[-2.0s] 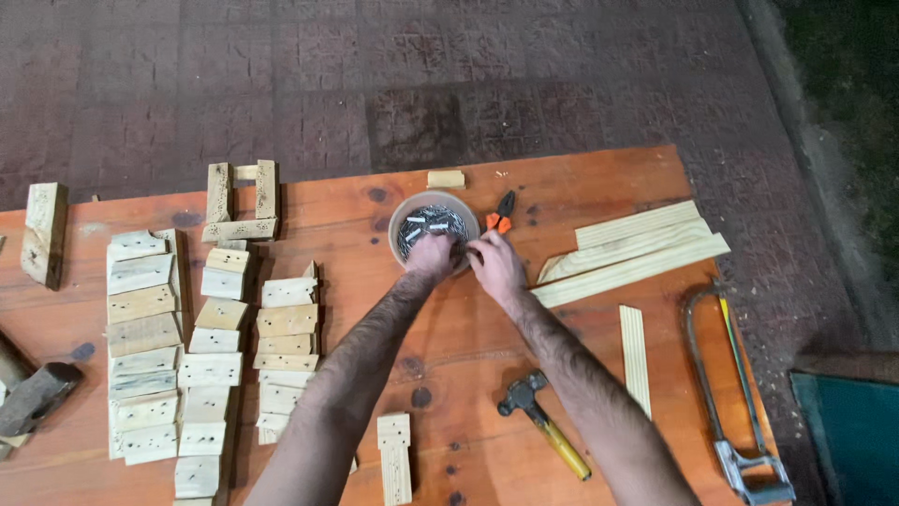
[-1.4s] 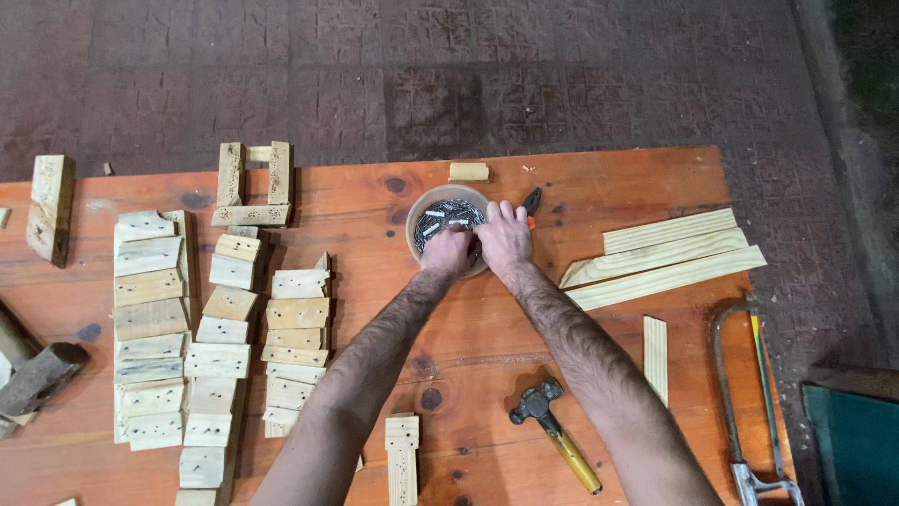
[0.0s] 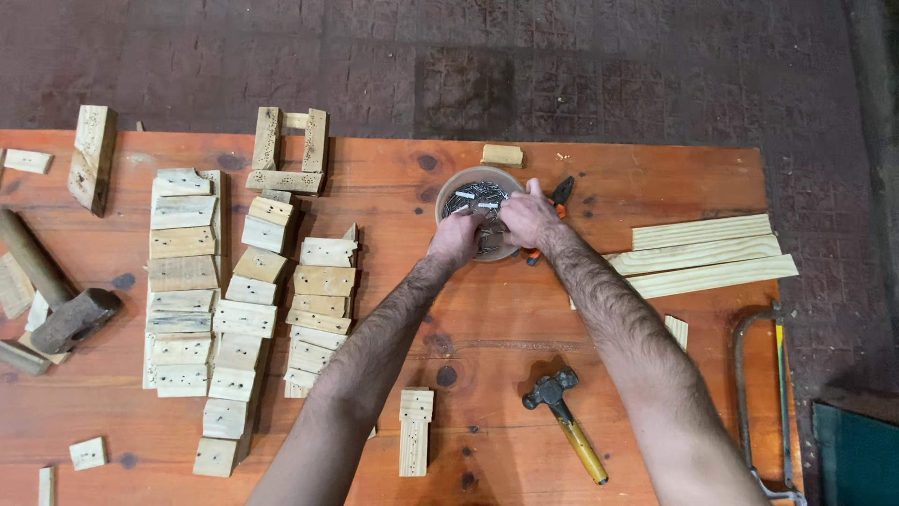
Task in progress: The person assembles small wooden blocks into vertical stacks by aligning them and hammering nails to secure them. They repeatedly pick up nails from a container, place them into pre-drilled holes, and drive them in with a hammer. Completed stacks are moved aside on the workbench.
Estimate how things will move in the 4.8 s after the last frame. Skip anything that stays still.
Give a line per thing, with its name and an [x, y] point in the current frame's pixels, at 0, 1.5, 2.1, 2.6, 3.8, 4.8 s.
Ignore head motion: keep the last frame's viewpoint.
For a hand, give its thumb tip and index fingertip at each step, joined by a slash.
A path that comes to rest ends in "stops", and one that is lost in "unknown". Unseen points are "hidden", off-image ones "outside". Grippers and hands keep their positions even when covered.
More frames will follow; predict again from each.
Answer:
few small nails: [485, 215] [468, 414] [473, 429] [473, 427] [414, 410] hidden
left hand: [479, 232]/[484, 230] [437, 425]/[437, 423] [457, 443]/[456, 443] [400, 414]/[408, 403] [418, 411]/[419, 379] [420, 397]/[421, 396]
right hand: [505, 233]/[509, 225] [463, 420]/[469, 414] [478, 433]/[480, 424] [473, 431]/[473, 420] [418, 409]/[411, 408] [558, 414]/[573, 398]

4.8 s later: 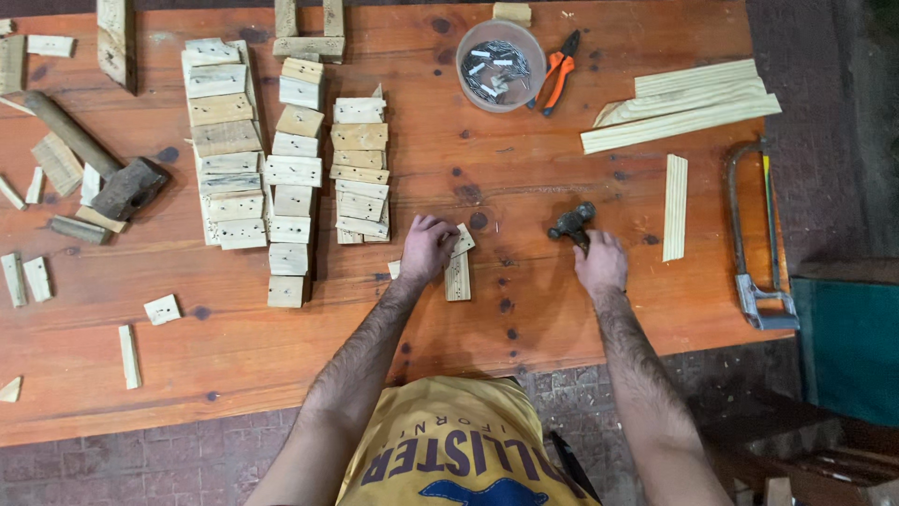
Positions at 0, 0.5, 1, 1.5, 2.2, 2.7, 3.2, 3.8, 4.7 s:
ball-peen hammer with yellow handle: [586, 246] [567, 250] [496, 247] [483, 250] [498, 246] [491, 241] [482, 250] [481, 255] [516, 248]
left hand: [455, 239]/[457, 234] [455, 239]/[455, 234] [451, 239]/[451, 233] [450, 240]/[448, 233] [450, 260]/[451, 222] stops
right hand: [576, 248]/[588, 233] [554, 248]/[572, 243] [483, 246]/[499, 231] [469, 252]/[485, 237] [485, 247]/[493, 230] [476, 235]/[483, 236] [465, 245]/[480, 254] [461, 247]/[475, 260] [501, 243]/[510, 253]

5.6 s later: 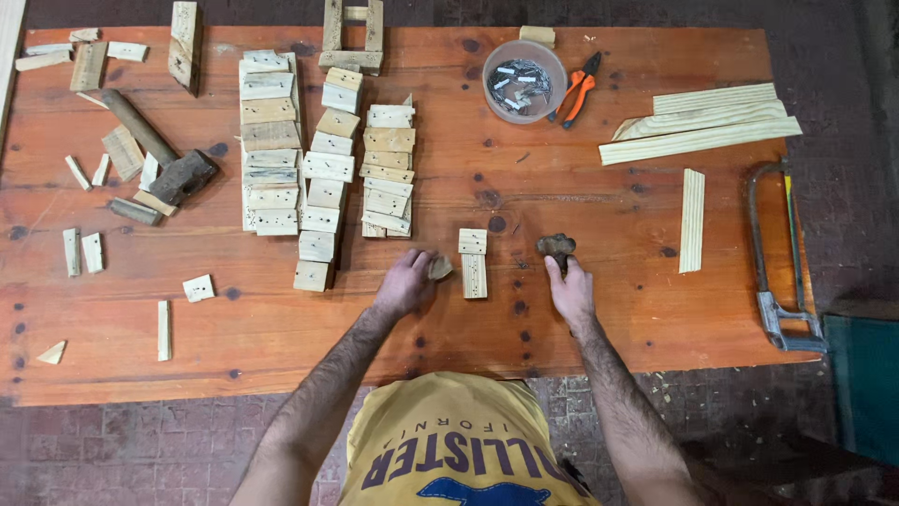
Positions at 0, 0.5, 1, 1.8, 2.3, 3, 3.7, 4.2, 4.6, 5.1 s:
small weathered drilled wood slat: [440, 267] [480, 267] [477, 265] [474, 266] [474, 267] [468, 267] [466, 266] [469, 267] stops
left hand: [430, 283]/[435, 254] [469, 279]/[476, 260] [469, 279]/[469, 265] [470, 280]/[470, 256] [471, 277]/[468, 255] [470, 277]/[468, 255] [472, 278]/[468, 256] [469, 280]/[467, 257] [471, 273]/[470, 259] [477, 278]/[471, 254]
right hand: [552, 257]/[559, 267] [546, 267]/[556, 271] [553, 262]/[570, 251] [524, 271]/[525, 265] [492, 264]/[489, 259] [474, 273]/[472, 269] [470, 270]/[466, 264] [469, 267]/[466, 260] [519, 261]/[517, 254] [562, 266]/[576, 255]

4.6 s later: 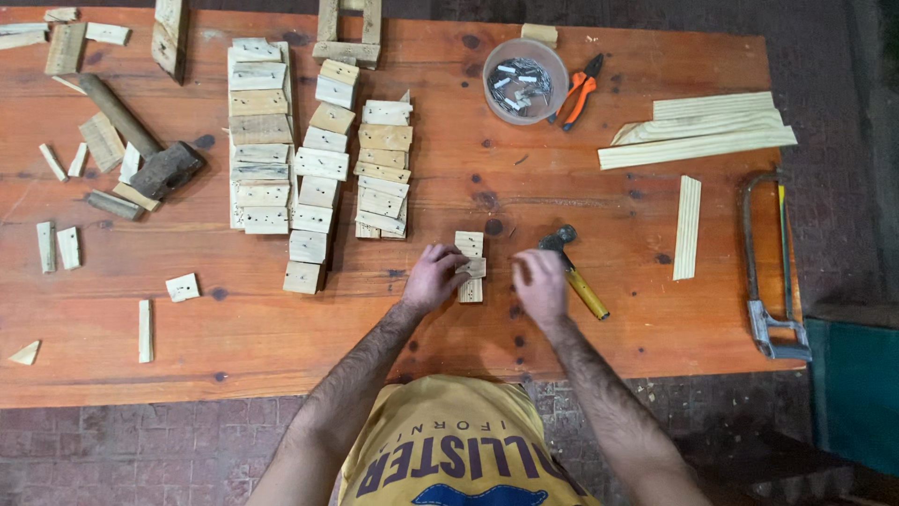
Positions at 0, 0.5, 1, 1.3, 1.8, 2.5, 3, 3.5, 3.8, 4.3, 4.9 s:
ball-peen hammer with yellow handle: [572, 273] [572, 267] [511, 277] [496, 279] [490, 281] [489, 277] [495, 269] [561, 266] [567, 265] stops
long wooden base block: [471, 275] [471, 275] [471, 275] [471, 275] [471, 275] [471, 275] [471, 275] [471, 275] [469, 274] [459, 243] [448, 177]
small pale drilled wood slat: [469, 243] [469, 243] [469, 243] [469, 243] [469, 243] [469, 243] [469, 243] [469, 243] [472, 243] [458, 213] [448, 149]
small weathered drilled wood slat: [472, 267] [471, 266] [469, 266] [467, 267] [464, 266] [464, 264] [465, 266] [473, 267] [474, 268] [463, 237] [455, 174]
left hand: [467, 276]/[466, 261] [473, 281]/[467, 256] [479, 283]/[469, 227] [478, 285]/[468, 230] [474, 283]/[467, 230] [478, 285]/[468, 230] [479, 287]/[468, 231] [469, 274]/[468, 265] [469, 267]/[468, 265] [457, 236]/[455, 235] [449, 168]/[451, 159]
right hand: [516, 264]/[515, 257] [558, 270]/[573, 259] [498, 280]/[514, 263] [483, 285]/[500, 270] [479, 289]/[494, 275] [477, 281]/[497, 272] [482, 272]/[502, 269] [546, 268]/[563, 256] [551, 269]/[567, 255] [523, 273]/[519, 255] [512, 268]/[512, 258]

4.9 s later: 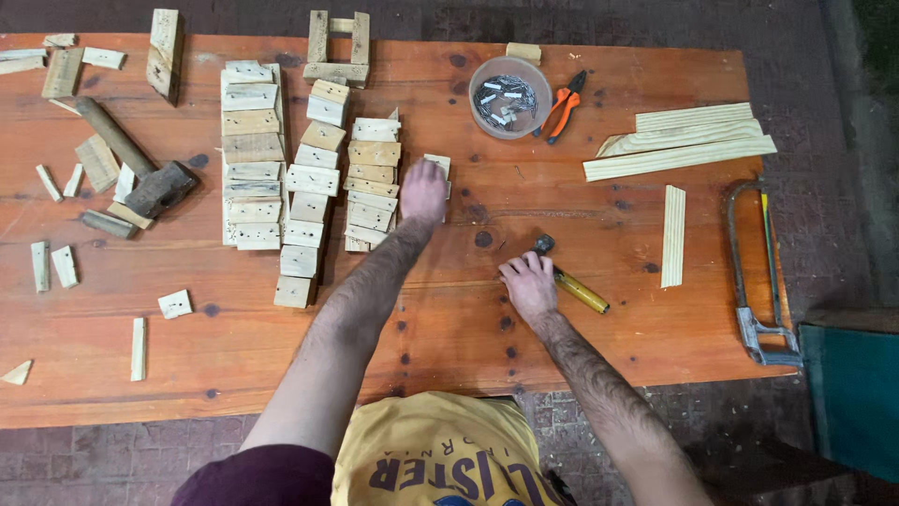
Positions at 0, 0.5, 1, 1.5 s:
left hand: [438, 184]/[440, 175] [486, 288]/[491, 268] [469, 282]/[463, 280] [445, 285]/[443, 281]
right hand: [503, 281]/[502, 271] [491, 287]/[497, 274] [478, 290]/[482, 283] [469, 288]/[469, 280]

